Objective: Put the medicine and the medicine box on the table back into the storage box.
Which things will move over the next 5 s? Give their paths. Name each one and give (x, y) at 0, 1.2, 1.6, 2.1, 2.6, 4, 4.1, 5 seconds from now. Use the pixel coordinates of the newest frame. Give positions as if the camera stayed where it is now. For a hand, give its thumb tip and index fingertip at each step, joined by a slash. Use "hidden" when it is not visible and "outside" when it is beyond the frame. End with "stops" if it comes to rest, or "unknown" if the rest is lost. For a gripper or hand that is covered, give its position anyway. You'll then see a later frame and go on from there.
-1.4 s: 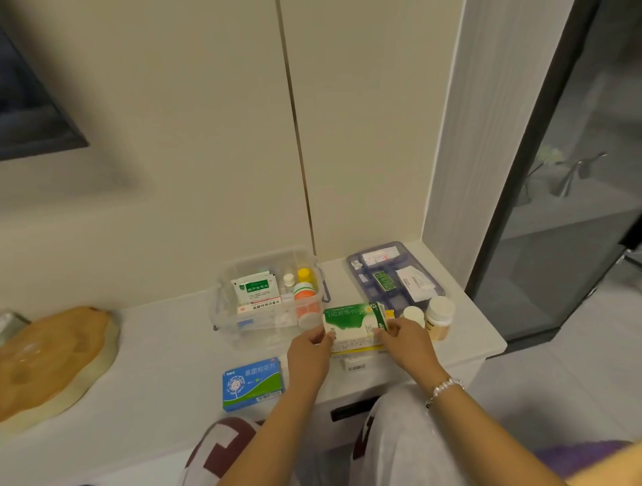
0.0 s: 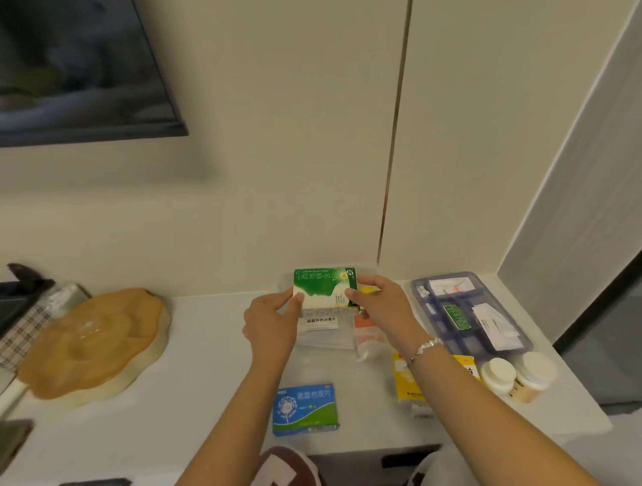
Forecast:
green and white medicine box: (325, 290) (312, 333) (315, 331) (315, 333) (317, 336) stops
left hand: (297, 291)/(295, 289) (278, 304)/(270, 293) (279, 306)/(269, 293) (279, 305)/(268, 293) (280, 305)/(267, 293) (279, 304)/(267, 292) (280, 305)/(267, 292) (304, 294)/(313, 292)
right hand: (347, 288)/(354, 278) (319, 325)/(334, 321) (321, 317)/(321, 319) (318, 321)/(318, 318) (318, 323)/(322, 319) (316, 319)/(311, 320) (316, 318)/(310, 320) (321, 318)/(314, 310)

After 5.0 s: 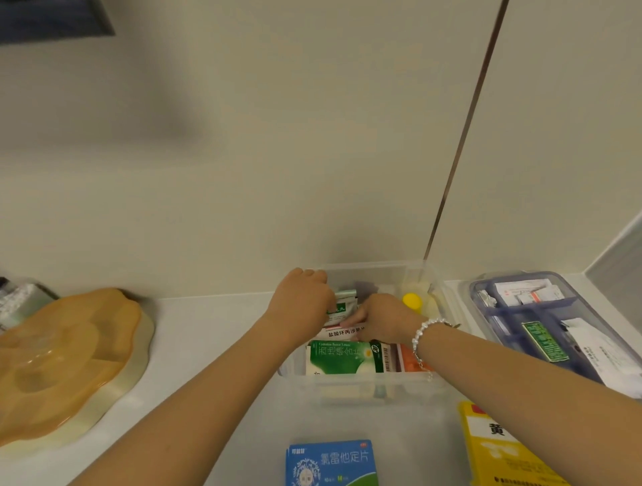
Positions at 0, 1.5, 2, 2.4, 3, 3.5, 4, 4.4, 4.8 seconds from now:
green and white medicine box: (349, 362) (403, 302) (412, 309) (406, 320) (357, 363) (343, 364) (340, 375) (340, 375) (337, 381)
bunch of green and white sachets: (343, 305) (344, 303) (341, 300) (342, 300) (341, 305) (338, 313) (324, 316) stops
white medicine box with red stripe: (341, 333) (342, 343) (345, 348) (349, 332) (332, 339) (326, 338) (326, 344) (325, 343) (321, 341)
left hand: (330, 304)/(340, 300) (339, 346)/(338, 332) (340, 352)/(337, 329) (334, 333)/(331, 324) (326, 326)/(329, 327) (325, 301)/(348, 300) (299, 309)/(324, 290) stops
right hand: (351, 336)/(341, 321) (408, 279)/(408, 282) (417, 282)/(420, 269) (407, 292)/(405, 280) (361, 329)/(363, 335) (351, 347)/(337, 340) (345, 352)/(329, 350) (335, 359)/(313, 359) (323, 364)/(293, 358)

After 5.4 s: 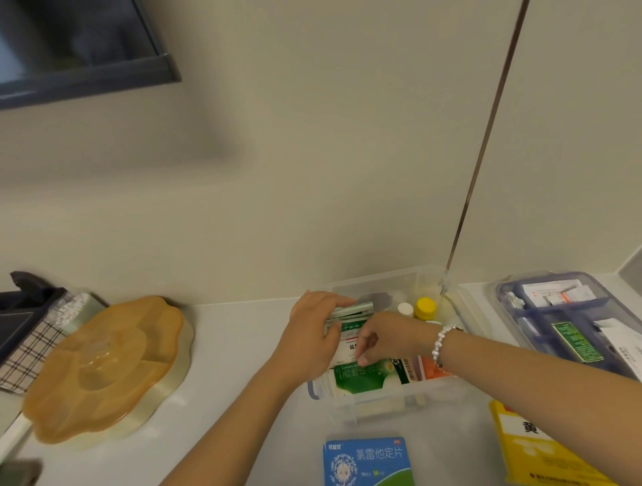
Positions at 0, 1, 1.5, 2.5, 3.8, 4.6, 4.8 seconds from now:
green and white medicine box: (371, 379) (389, 413) (389, 413) (389, 413) hidden hidden hidden
yellow medicine box: (542, 449) (542, 449) (576, 453) (401, 346) (382, 372) stops
left hand: (336, 316)/(355, 297) (514, 427)/(517, 406) (532, 455)/(496, 420) (344, 368)/(329, 341) (386, 388)/(357, 357) (538, 450)/(541, 449) (545, 458)/(537, 436)
right hand: (355, 362)/(353, 356) (599, 444)/(575, 428) (633, 472)/(612, 444) (442, 335)/(436, 313) (491, 394)/(480, 382) (623, 482)/(608, 464) outside/(610, 466)

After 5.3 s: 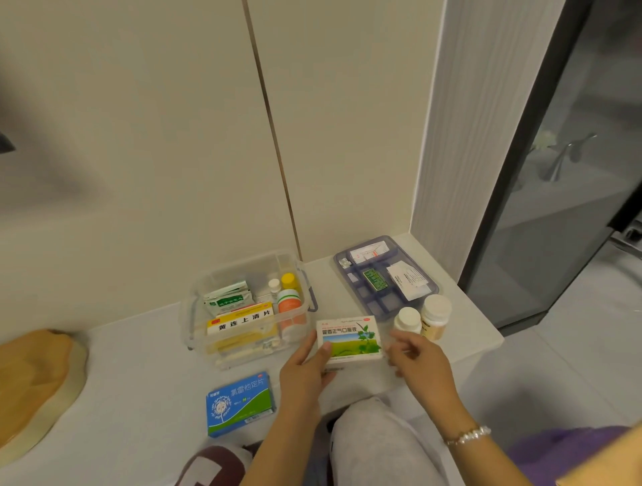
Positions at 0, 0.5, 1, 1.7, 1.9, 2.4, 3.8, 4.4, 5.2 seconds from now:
white medicine box with green plant picture: (349, 340) (336, 346) (254, 304) (240, 307) (243, 308) (256, 313) (224, 319) stops
white pill bottle with blue-striped label: (407, 323) (401, 331) (346, 302) (287, 286) (287, 284) (291, 282) (223, 288) (257, 282) (260, 285)
left hand: (329, 346)/(319, 330) (311, 347)/(305, 331) (228, 310)/(224, 297) (225, 299)/(216, 285) (231, 306)/(221, 293) (277, 294)/(278, 289) (197, 294)/(195, 279) (201, 293)/(198, 281) (204, 294)/(201, 282)
right hand: (392, 344)/(389, 330) (391, 322)/(403, 314) (341, 283)/(358, 295) (283, 267)/(295, 268) (284, 264)/(295, 264) (288, 266)/(299, 260) (232, 276)/(237, 276) (256, 277)/(259, 264) (250, 282)/(264, 275)

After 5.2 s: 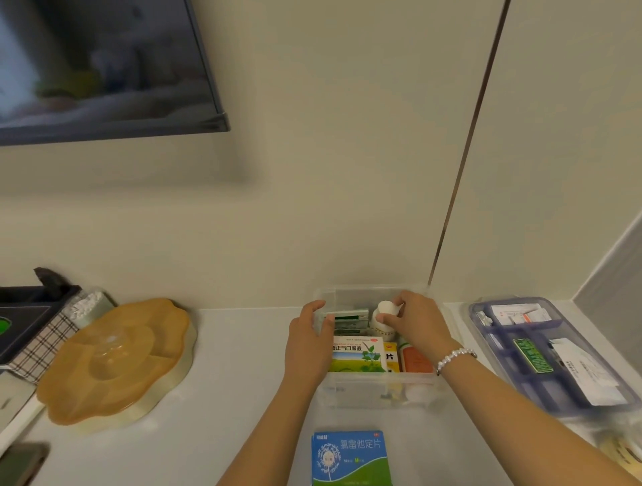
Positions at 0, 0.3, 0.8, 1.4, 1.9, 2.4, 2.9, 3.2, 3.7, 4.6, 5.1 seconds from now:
white-capped bottle with tan label: (624, 451) (624, 451) (624, 451) (620, 442) (617, 435) (604, 428) (463, 358) (403, 327) (422, 341) stops
left hand: (328, 314)/(324, 298) (328, 312)/(325, 297) (324, 316)/(319, 302) (557, 399)/(579, 403) outside outside (484, 329)/(487, 318) (424, 296)/(420, 310) (426, 324)/(417, 331) (538, 387)/(544, 396) (554, 407)/(548, 406)
right hand: (377, 313)/(392, 309) (372, 312)/(392, 307) (390, 306)/(400, 297) (633, 408)/(623, 400) outside outside (508, 334)/(487, 332) (456, 325)/(438, 326) (443, 361)/(441, 333) (588, 412)/(583, 417) (581, 404)/(579, 431)

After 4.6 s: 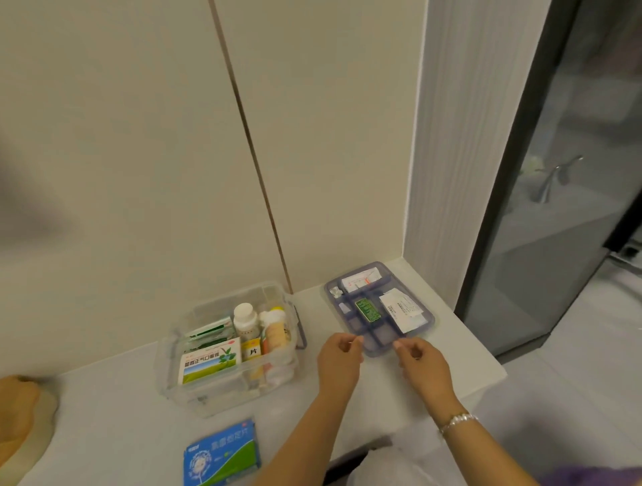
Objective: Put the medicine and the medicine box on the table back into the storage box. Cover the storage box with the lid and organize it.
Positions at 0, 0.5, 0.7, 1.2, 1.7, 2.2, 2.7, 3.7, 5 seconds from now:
purple compartment tray: (378, 307) (380, 306) (381, 306) (380, 290) (329, 300) (247, 322) (235, 321) (230, 332) (230, 332)
clear lid with purple handle: hidden hidden hidden hidden (369, 316) (369, 316) (369, 316) (369, 316) (386, 341)
left hand: (359, 335)/(360, 340) (381, 345)/(379, 346) (384, 343)/(383, 346) (370, 326)/(362, 313) (285, 302)/(260, 290) (165, 347)/(172, 352) (173, 355)/(168, 365) (274, 354)/(278, 357) (373, 330)/(383, 334)
right hand: (395, 341)/(395, 346) (394, 336)/(397, 356) (394, 329)/(396, 345) (396, 323)/(402, 327) (366, 334)/(370, 338) (301, 322)/(302, 323) (286, 310)/(276, 302) (340, 341)/(335, 337) (386, 337)/(395, 339)

